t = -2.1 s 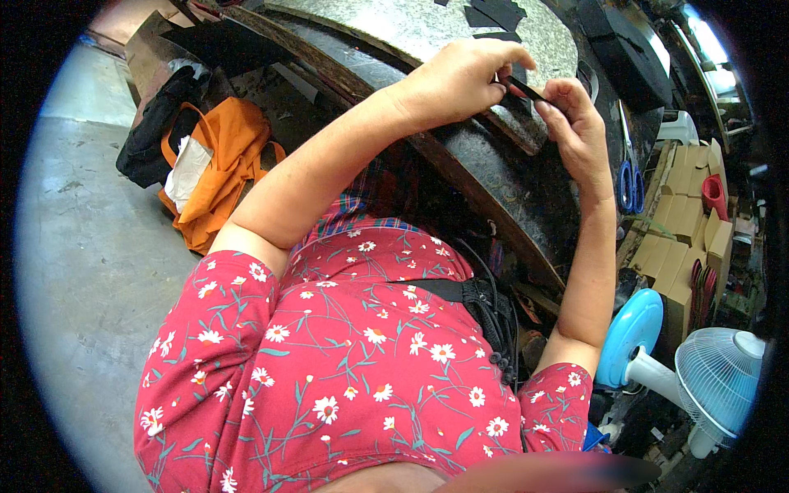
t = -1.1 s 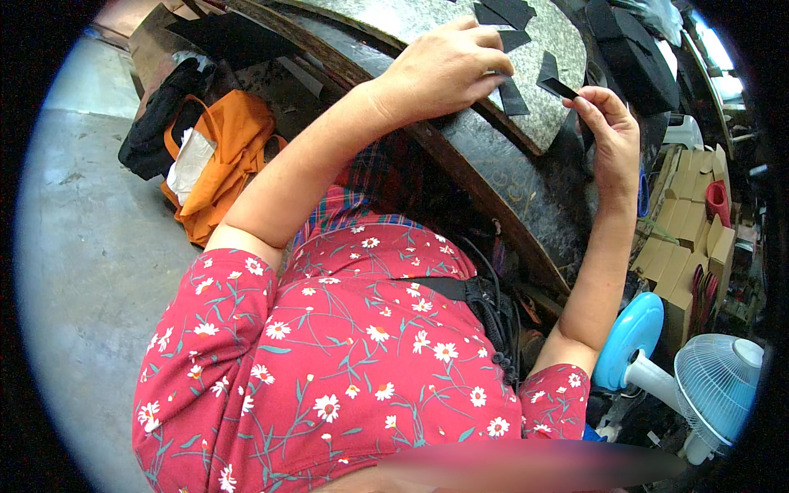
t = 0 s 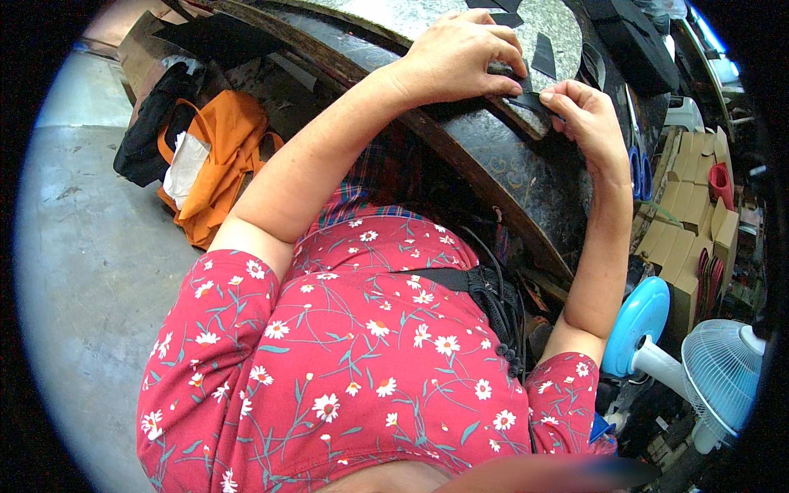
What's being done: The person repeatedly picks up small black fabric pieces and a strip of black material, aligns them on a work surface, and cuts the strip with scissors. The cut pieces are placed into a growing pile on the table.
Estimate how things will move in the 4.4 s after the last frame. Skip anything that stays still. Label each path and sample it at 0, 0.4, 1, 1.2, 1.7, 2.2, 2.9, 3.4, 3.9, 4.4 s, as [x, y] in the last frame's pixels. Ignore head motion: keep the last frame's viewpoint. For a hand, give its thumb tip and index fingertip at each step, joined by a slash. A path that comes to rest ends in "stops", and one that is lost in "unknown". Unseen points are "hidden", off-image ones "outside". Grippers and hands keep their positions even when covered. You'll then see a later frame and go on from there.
blue-handled scissors: [639, 154] [639, 154] [639, 154] [639, 154] [643, 180] [583, 212] [577, 194] [602, 170] [636, 166] [628, 105]
long black strip: [551, 104] [544, 101] [538, 106] [582, 142] [588, 142] [585, 142] [587, 144] [596, 134] [596, 134] [571, 110]
small black fabric piece: [523, 89] [522, 88] [504, 79] [516, 83] [517, 77] [508, 79] [511, 76] [515, 81] outside hidden
left hand: [512, 91]/[515, 75] [510, 91]/[514, 75] [507, 90]/[513, 71] [510, 85]/[521, 69] [505, 117]/[521, 103] [513, 114]/[521, 103] [510, 115]/[522, 103] [510, 114]/[520, 100] outside [538, 58]/[550, 51]
right hand: [538, 93]/[539, 100] [534, 95]/[540, 100] [549, 89]/[568, 90] [621, 112]/[630, 117] [634, 197]/[637, 190] [584, 245]/[570, 244] [563, 212]/[566, 221] [607, 206]/[589, 211] [635, 182]/[648, 186] [571, 105]/[573, 93]

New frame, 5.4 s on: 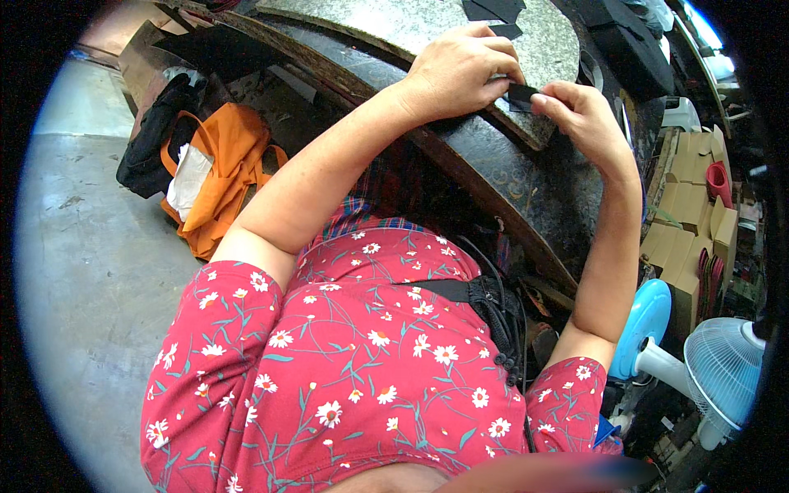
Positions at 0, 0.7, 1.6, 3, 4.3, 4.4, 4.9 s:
blue-handled scissors: [626, 129] [626, 129] [626, 129] [583, 223] [652, 173] [639, 174] [639, 174]
long black strip: [538, 99] [533, 103] [534, 104] [583, 142] [576, 159] [576, 158] [590, 107]
small black fabric piece: [518, 101] [518, 103] [518, 97] [509, 99] [529, 97] [529, 97] [470, 12]
left hand: [509, 84]/[513, 79] [516, 88]/[513, 80] [517, 103]/[518, 82] [518, 110]/[516, 90] [509, 113]/[532, 104] [510, 113]/[534, 104] [507, 143]/[530, 115]
right hand: [535, 101]/[539, 108] [530, 103]/[544, 115] [533, 104]/[548, 105] [569, 249]/[586, 243] [628, 188]/[647, 179] [612, 164]/[631, 148] [574, 130]/[575, 117]

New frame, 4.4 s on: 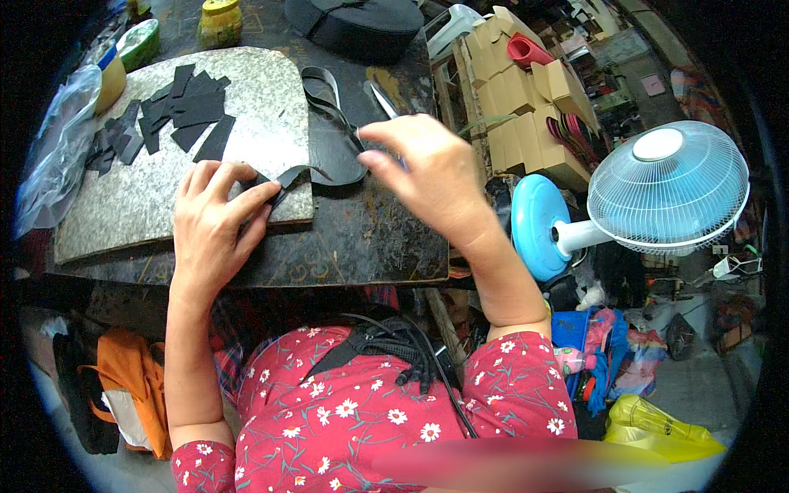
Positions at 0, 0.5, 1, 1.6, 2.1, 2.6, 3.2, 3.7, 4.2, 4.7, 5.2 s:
long black strip: [345, 180] [298, 144] [308, 145] [313, 152] [317, 154] [302, 156] [299, 181] [279, 194] [290, 193] [290, 195] [313, 200]
small black fabric piece: [261, 186] [186, 155] [132, 133] hidden hidden hidden hidden hidden hidden hidden hidden
small black fabric piece: [216, 138] [216, 138] [216, 138] [216, 138] [233, 125] [277, 176] [288, 183] [282, 186] [277, 181] [278, 180] [274, 172]
left hand: [261, 208]/[270, 186] [281, 226]/[278, 193] [130, 137]/[127, 123] [264, 175]/[242, 167] [230, 133]/[224, 123] [265, 164]/[268, 133] [279, 174]/[277, 160] [277, 177]/[271, 167] [279, 186]/[271, 164] [277, 187]/[271, 164] [286, 212]/[290, 184]
right hand: [366, 164]/[372, 136] [323, 164]/[316, 154] [332, 149]/[328, 144] [326, 145]/[323, 130] [336, 144]/[326, 137] [322, 145]/[316, 136] [316, 154]/[310, 144] [302, 167]/[295, 164] [311, 165]/[313, 150] [309, 167]/[308, 153] [392, 139]/[401, 127]

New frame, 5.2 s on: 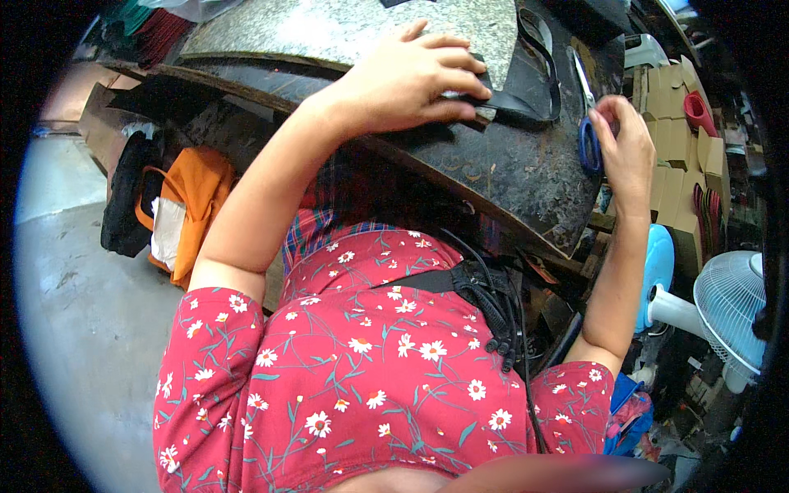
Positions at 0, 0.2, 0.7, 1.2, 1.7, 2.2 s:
blue-handled scissors: [588, 117] [591, 118] [578, 160] [528, 165] [543, 145] [591, 131]
long black strip: [533, 113] [537, 107] [509, 89] [513, 82] [508, 49] [508, 49]
small black fabric piece: [478, 69] [468, 67] [441, 65] [445, 63] [435, 55] outside
left hand: [466, 114]/[482, 92] [463, 126]/[484, 96] [449, 110]/[455, 96] [457, 107]/[445, 98] [433, 79]/[422, 73] outside
right hand: [588, 112]/[599, 107] [594, 150]/[611, 143] [590, 194]/[588, 174] [537, 200]/[545, 193] [567, 184]/[566, 183] [607, 157]/[620, 152]

